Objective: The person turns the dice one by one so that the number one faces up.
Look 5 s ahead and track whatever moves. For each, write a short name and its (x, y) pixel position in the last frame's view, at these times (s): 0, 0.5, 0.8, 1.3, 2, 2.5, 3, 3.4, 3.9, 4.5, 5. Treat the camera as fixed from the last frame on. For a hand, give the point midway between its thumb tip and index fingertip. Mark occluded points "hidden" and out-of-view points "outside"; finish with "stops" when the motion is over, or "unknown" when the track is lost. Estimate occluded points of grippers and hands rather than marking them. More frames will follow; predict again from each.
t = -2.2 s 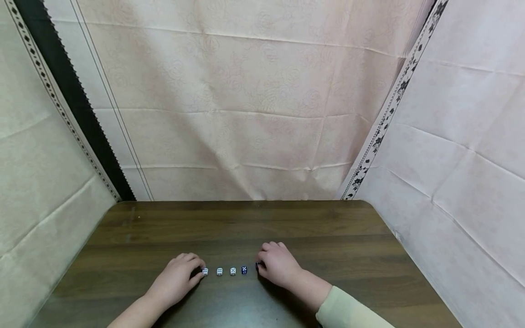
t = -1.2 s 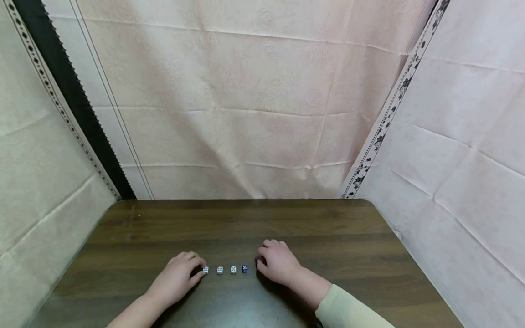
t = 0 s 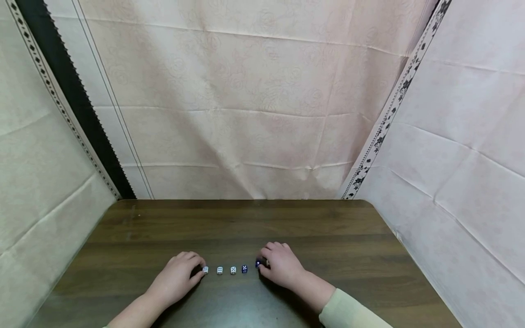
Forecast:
left hand: (204, 273) (204, 271) (205, 269) (213, 266) (219, 266) (216, 268) (214, 270) (215, 271) (218, 269) (224, 267) (231, 267)
right hand: (257, 263) (256, 263) (257, 263) (277, 261) (293, 262) (289, 262) stops

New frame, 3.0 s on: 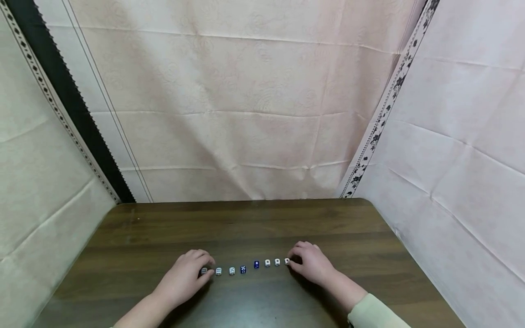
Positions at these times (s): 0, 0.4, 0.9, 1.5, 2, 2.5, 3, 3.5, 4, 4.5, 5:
left hand: (212, 271) (213, 272) (216, 270) (222, 268) (229, 268) (237, 268) (243, 270) (244, 268) (244, 268) (245, 264) (246, 263)

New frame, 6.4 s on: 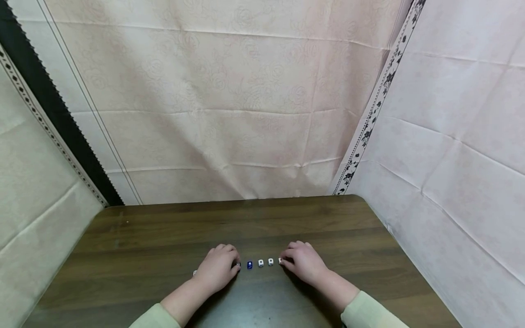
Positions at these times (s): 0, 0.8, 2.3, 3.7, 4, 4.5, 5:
left hand: (238, 267) (238, 263) (237, 268) (237, 266) (237, 265) (230, 266) (216, 271)

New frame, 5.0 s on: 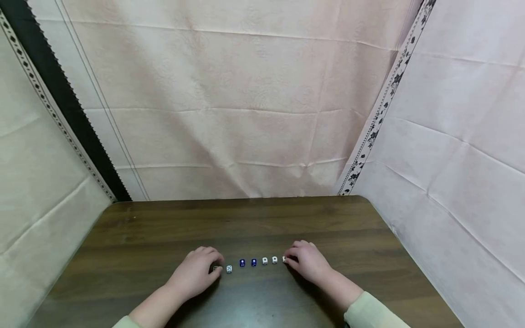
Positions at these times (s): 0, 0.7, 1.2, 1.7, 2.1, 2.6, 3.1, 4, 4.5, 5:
left hand: (221, 268) (227, 269) (228, 269) (228, 268) (229, 264) stops

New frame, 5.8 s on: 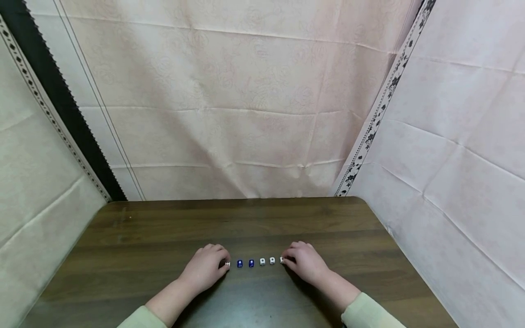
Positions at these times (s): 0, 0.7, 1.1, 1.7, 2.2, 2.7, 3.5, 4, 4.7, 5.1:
left hand: (227, 266) (228, 263) (229, 262) (224, 261) (212, 263) (212, 268) stops

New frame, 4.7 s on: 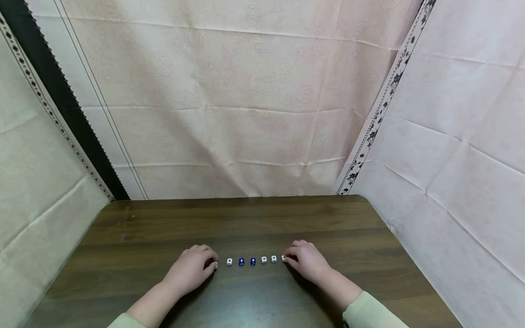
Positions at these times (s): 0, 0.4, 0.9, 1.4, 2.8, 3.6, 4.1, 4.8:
left hand: (215, 264) (215, 266) (214, 266) (214, 264) (215, 263) (214, 262) (201, 263) (200, 268)

